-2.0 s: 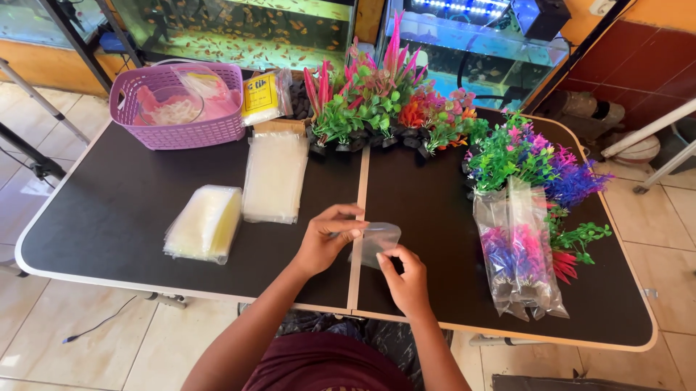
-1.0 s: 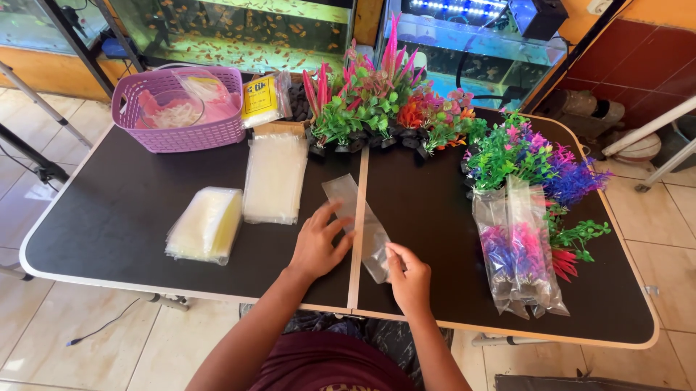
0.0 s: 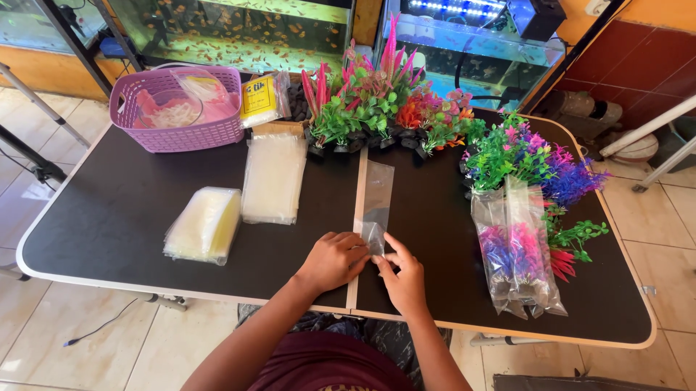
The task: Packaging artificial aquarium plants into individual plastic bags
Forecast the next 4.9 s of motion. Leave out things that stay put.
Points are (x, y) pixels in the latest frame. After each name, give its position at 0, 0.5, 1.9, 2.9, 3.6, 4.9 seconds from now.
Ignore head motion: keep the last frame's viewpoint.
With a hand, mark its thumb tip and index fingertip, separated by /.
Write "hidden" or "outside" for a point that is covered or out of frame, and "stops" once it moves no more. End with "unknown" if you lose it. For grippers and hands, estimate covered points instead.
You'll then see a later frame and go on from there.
narrow clear plastic bag: (374, 209) (370, 208) (350, 211) (345, 230) (339, 224) (336, 233)
left hand: (368, 259)/(367, 252) (362, 249)/(362, 249) (373, 255)/(370, 252) (342, 218)/(343, 207) (332, 216)/(328, 201) (295, 201)/(297, 199)
right hand: (376, 258)/(382, 231) (372, 258)/(367, 252) (377, 260)/(372, 255) (361, 267)/(372, 240) (388, 259)/(378, 243) (367, 267)/(376, 241)

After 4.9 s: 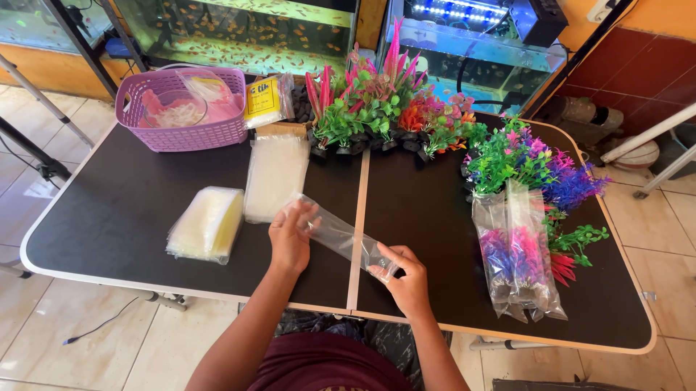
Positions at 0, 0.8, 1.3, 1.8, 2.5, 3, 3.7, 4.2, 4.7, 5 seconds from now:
narrow clear plastic bag: (338, 236) (345, 229) (351, 223) (386, 216) (361, 211) (362, 207) (353, 208) stops
left hand: (298, 203)/(301, 201) (291, 201)/(302, 193) (328, 213)/(334, 215) (360, 244)/(348, 212) (372, 262)/(367, 254) (362, 254)/(361, 254) (364, 261)/(363, 260) (367, 261)/(371, 256) stops
right hand: (369, 269)/(378, 244) (375, 262)/(386, 239) (377, 264)/(389, 238) (402, 252)/(413, 233) (367, 269)/(370, 241) (375, 256)/(371, 251) (376, 256)/(378, 241) (381, 260)/(376, 245) (381, 259)/(376, 244) (386, 256)/(384, 247)

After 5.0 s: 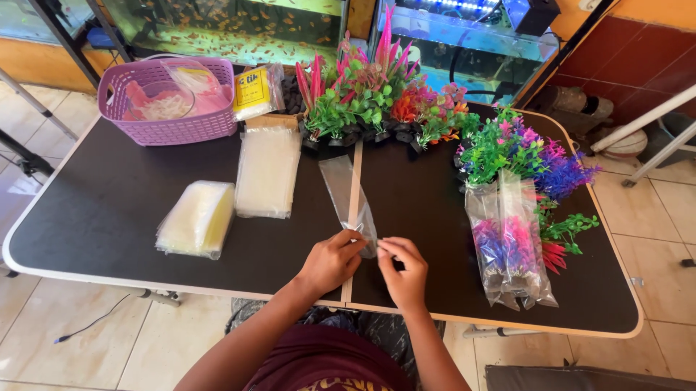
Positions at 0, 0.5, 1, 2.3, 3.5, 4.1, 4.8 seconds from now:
pink and green spiky artificial plant: (551, 253) (551, 253) (552, 254) (388, 257) (363, 262) stops
right hand: (380, 249)/(378, 240) (564, 255)/(570, 249) (533, 259)/(541, 251) (395, 261)/(397, 258) (376, 257)/(371, 248) (361, 270)/(367, 258) (381, 257)/(372, 253)

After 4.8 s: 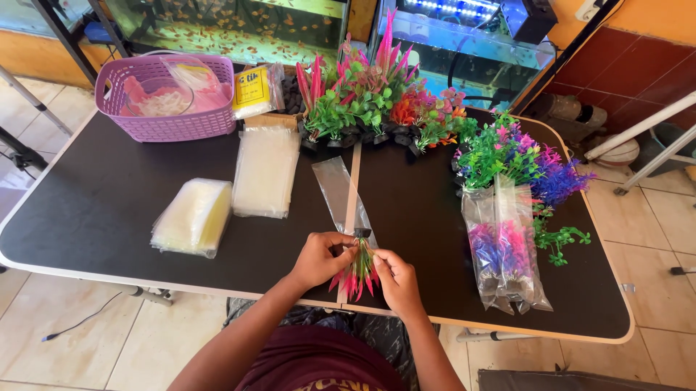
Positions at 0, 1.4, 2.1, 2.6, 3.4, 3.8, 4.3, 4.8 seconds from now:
left hand: (357, 251)/(360, 243) (363, 264)/(365, 244) (349, 251)/(362, 239) (361, 263)/(364, 238) (357, 261)/(364, 243) (364, 267)/(367, 245) (360, 260)/(363, 237) (359, 258)/(360, 233)
right hand: (378, 259)/(369, 255) (369, 263)/(364, 260) (369, 263)/(369, 255) (371, 262)/(369, 253) (373, 268)/(378, 262) (370, 271)/(372, 265) (372, 267)/(374, 260) (378, 261)/(374, 264)

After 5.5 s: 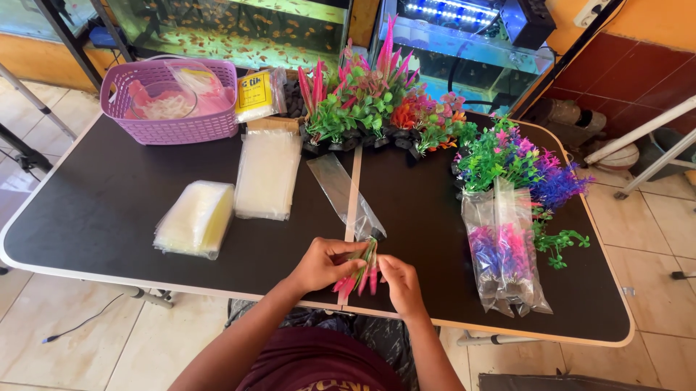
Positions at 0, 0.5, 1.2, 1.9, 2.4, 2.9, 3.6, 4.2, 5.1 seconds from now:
narrow clear plastic bag: (345, 199) (345, 199) (345, 198) (343, 198) (348, 208) (342, 212) (336, 217) (327, 217) (336, 216)
pink and green spiky artificial plant: (363, 267) (373, 264) (390, 256) (381, 263) (386, 261) (384, 253) (372, 258) (358, 246) (349, 240)
left hand: (360, 266)/(364, 247) (360, 268)/(376, 260) (360, 242)/(360, 235) (358, 241)/(362, 233) (367, 255)/(373, 246) (369, 256)/(373, 251) (358, 239)/(356, 217) (353, 240)/(352, 222) (362, 253)/(364, 240)
right hand: (379, 261)/(368, 259) (353, 268)/(374, 240) (384, 261)/(396, 236) (377, 263)/(378, 248) (376, 262)/(387, 248) (380, 259)/(385, 254) (371, 265)/(374, 258) (373, 263)/(377, 255) (367, 267)/(369, 260)

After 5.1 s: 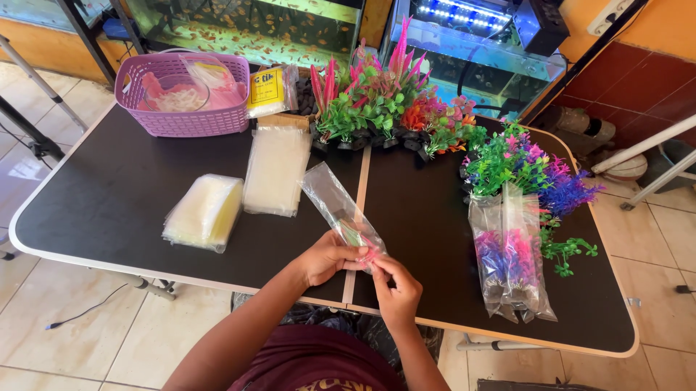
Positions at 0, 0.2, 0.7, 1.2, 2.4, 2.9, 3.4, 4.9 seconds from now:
narrow clear plastic bag: (344, 214) (343, 215) (348, 225) (356, 236) (352, 227) (360, 227) (370, 230) (369, 243)
pink and green spiky artificial plant: (356, 239) (354, 236) (354, 231) (348, 229) (338, 220) (344, 222) (355, 228) (350, 239)
left hand: (368, 252)/(370, 239) (365, 245)/(366, 236) (368, 258)/(371, 230) (340, 210)/(360, 221) (328, 206)/(334, 208) (336, 214)/(333, 207) (339, 217)/(338, 208) (329, 231)/(316, 215)
right hand: (372, 267)/(374, 259) (373, 266)/(379, 264) (369, 264)/(367, 253) (381, 273)/(370, 252) (398, 262)/(402, 246) (398, 263)/(394, 257) (431, 260)/(429, 259) (424, 260)/(428, 259)

